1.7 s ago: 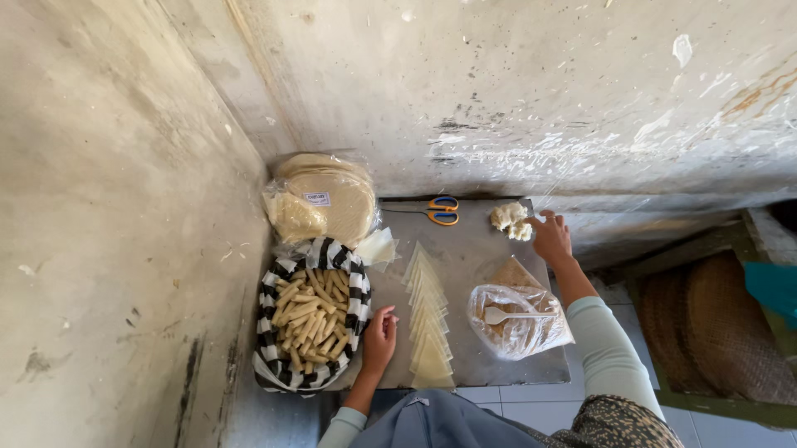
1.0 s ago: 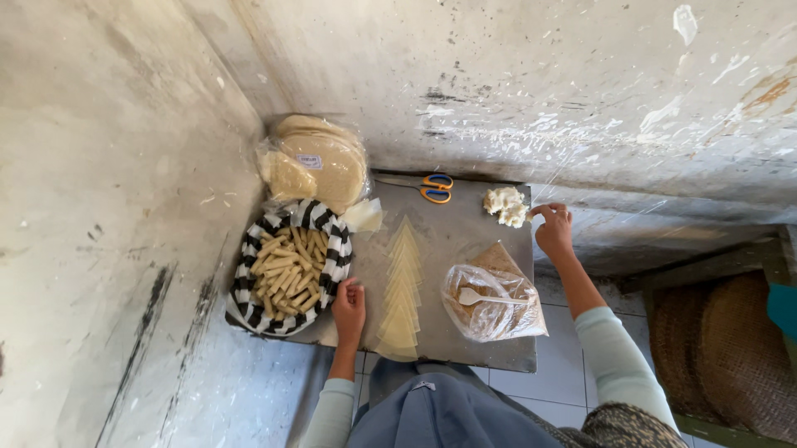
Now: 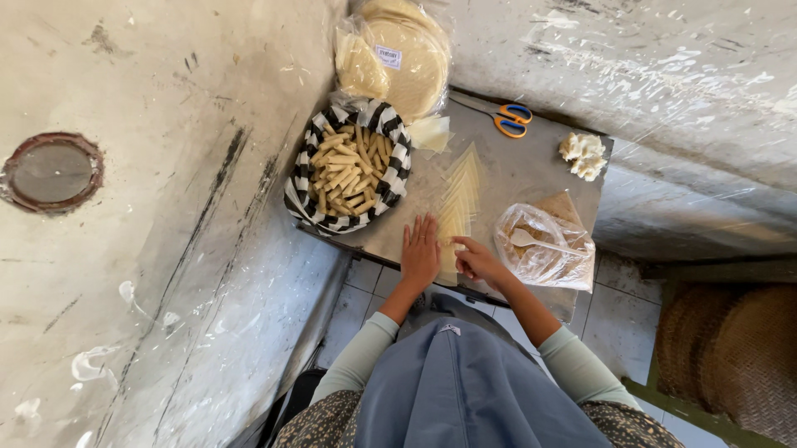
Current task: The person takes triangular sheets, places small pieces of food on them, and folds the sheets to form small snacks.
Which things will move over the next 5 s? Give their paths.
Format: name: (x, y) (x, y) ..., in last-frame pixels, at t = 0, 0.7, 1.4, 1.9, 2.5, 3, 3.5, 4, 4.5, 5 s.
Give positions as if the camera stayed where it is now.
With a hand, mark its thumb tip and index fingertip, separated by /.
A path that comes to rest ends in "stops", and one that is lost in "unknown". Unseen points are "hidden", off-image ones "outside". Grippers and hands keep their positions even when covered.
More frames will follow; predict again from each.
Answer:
left hand: (437, 244)/(432, 218) (440, 245)/(431, 218) (440, 241)/(434, 216) (440, 242)/(436, 216) (441, 243)/(437, 220) (440, 240)/(438, 219) (440, 241)/(439, 219) (439, 242)/(439, 219) (440, 241)/(439, 221) (450, 202)/(443, 200)
right hand: (458, 253)/(451, 242) (476, 269)/(458, 242) (479, 251)/(446, 236) (487, 238)/(449, 225) (488, 222)/(459, 202) (489, 232)/(467, 210) (480, 253)/(445, 241) (486, 227)/(452, 212) (491, 210)/(460, 192) (493, 210)/(462, 191)

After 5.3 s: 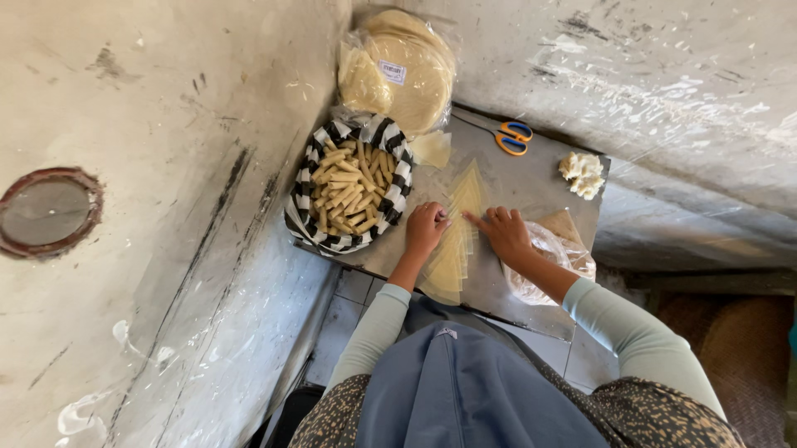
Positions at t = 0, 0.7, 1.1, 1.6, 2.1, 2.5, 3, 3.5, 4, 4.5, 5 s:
left hand: (450, 223)/(441, 216) (450, 221)/(441, 216) (452, 218)/(444, 217) (452, 218)/(445, 216) (453, 219)/(444, 218) (453, 219)/(445, 218) (452, 221)/(443, 222) (452, 221)/(444, 220) (456, 208)/(457, 194) stops
right hand: (493, 230)/(465, 211) (554, 198)/(542, 174) (598, 205)/(596, 173) (595, 212)/(582, 192) (489, 231)/(459, 206) (492, 231)/(468, 212) (490, 229)/(458, 212) (498, 200)/(461, 191) (500, 186)/(466, 177) (532, 173)/(511, 143) (596, 194)/(582, 162)

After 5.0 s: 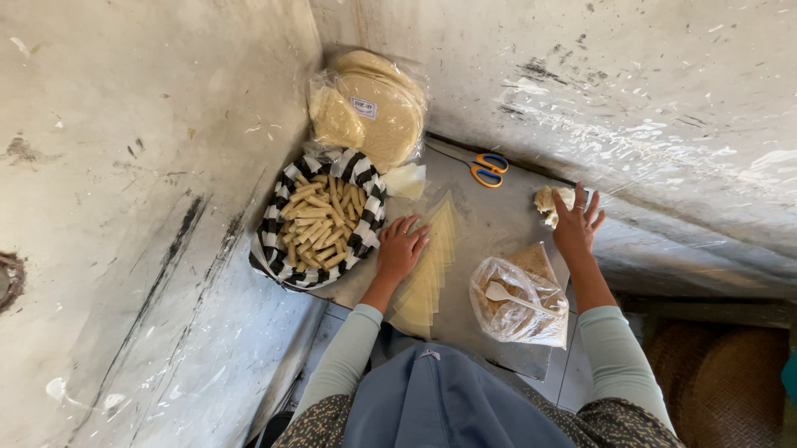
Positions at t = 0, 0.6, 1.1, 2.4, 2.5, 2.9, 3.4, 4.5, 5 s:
right hand: (568, 226)/(553, 194) (524, 236)/(504, 217) (463, 252)/(441, 238) (473, 207)/(448, 183) (468, 226)/(445, 201) (450, 245)/(443, 237) (462, 260)/(458, 240) (479, 206)/(450, 189) (468, 268)/(443, 241)

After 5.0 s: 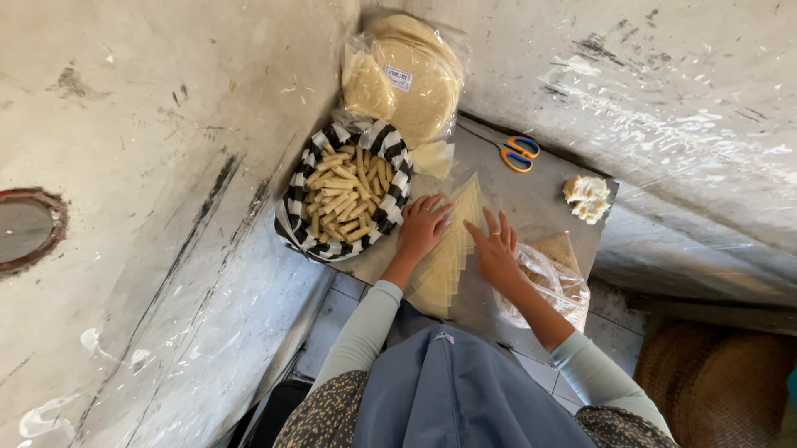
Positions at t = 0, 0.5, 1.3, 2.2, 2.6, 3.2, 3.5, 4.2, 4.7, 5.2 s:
left hand: (447, 221)/(452, 206) (449, 237)/(443, 209) (444, 239)/(447, 227) (443, 239)/(447, 227) (430, 242)/(445, 226) (430, 279)/(427, 249) stops
right hand: (489, 254)/(466, 224) (472, 260)/(459, 230) (469, 252)/(454, 223) (484, 271)/(463, 245) (463, 295)/(442, 267) (473, 300)/(452, 273) (479, 299)/(458, 270) (444, 322)/(444, 300) (460, 313)/(441, 302) (452, 324)/(452, 287)

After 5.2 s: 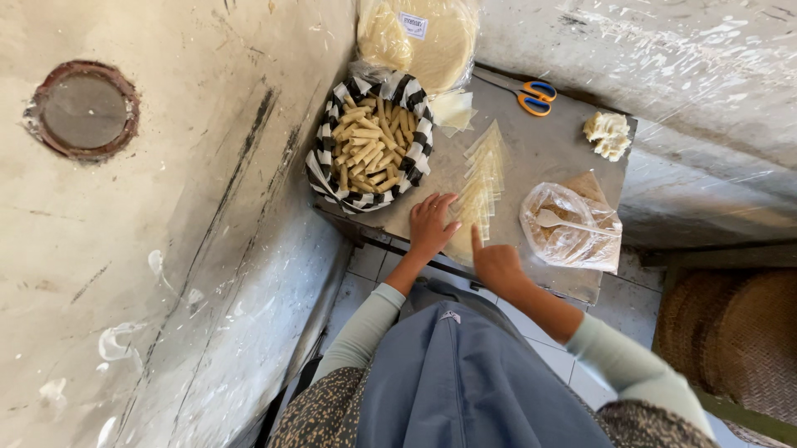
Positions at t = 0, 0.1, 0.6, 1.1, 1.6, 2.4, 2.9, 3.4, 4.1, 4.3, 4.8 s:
triangular pastry sheet: (452, 109) (452, 109) (452, 109) (452, 109) (449, 99) (441, 159) (435, 186) (426, 208) (466, 237) stops
triangular pastry sheet: hidden hidden hidden hidden hidden (444, 155) (446, 161) (399, 116) stops
left hand: (458, 224)/(455, 196) (458, 223)/(453, 197) (458, 222)/(451, 196) (457, 219)/(451, 219) (452, 221)/(441, 213) (457, 166)/(449, 158) (446, 183)/(448, 179) (440, 202)/(440, 199) (464, 244)/(461, 243) (458, 247)/(456, 245) (460, 249)/(446, 244)
right hand: (484, 267)/(480, 232) (484, 273)/(480, 251) (488, 271)/(474, 248) (458, 168)/(456, 164) (458, 71)/(461, 61) (470, 141)/(462, 131) (455, 162)/(455, 149) (413, 154)/(407, 111) (472, 228)/(467, 210) stops

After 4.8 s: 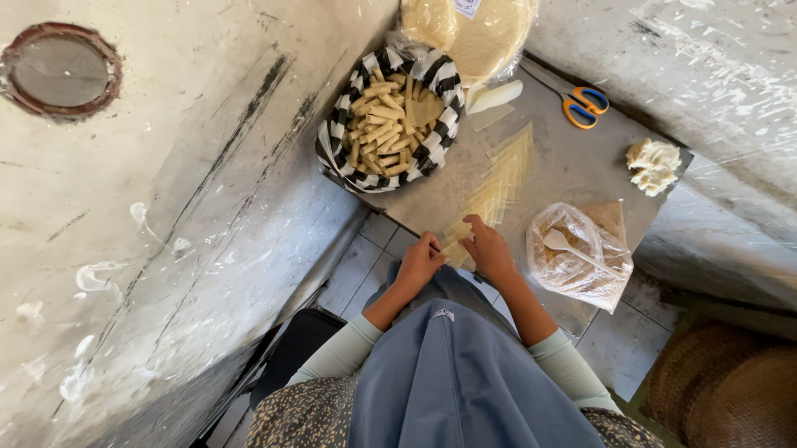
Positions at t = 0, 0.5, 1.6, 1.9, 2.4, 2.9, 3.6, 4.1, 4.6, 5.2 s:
white plastic spoon: (572, 250) (572, 250) (572, 250) (578, 253) (585, 254) (566, 260) (496, 254) (489, 254) (491, 259) (576, 247)
right hand: (461, 241)/(468, 220) (461, 242)/(473, 219) (540, 263)/(558, 266) (602, 268)/(606, 268) (602, 266)/(589, 264) (589, 277)/(576, 275) (497, 257)/(493, 253) (490, 261)/(487, 259) (490, 266)/(487, 262) (586, 262)/(578, 259)

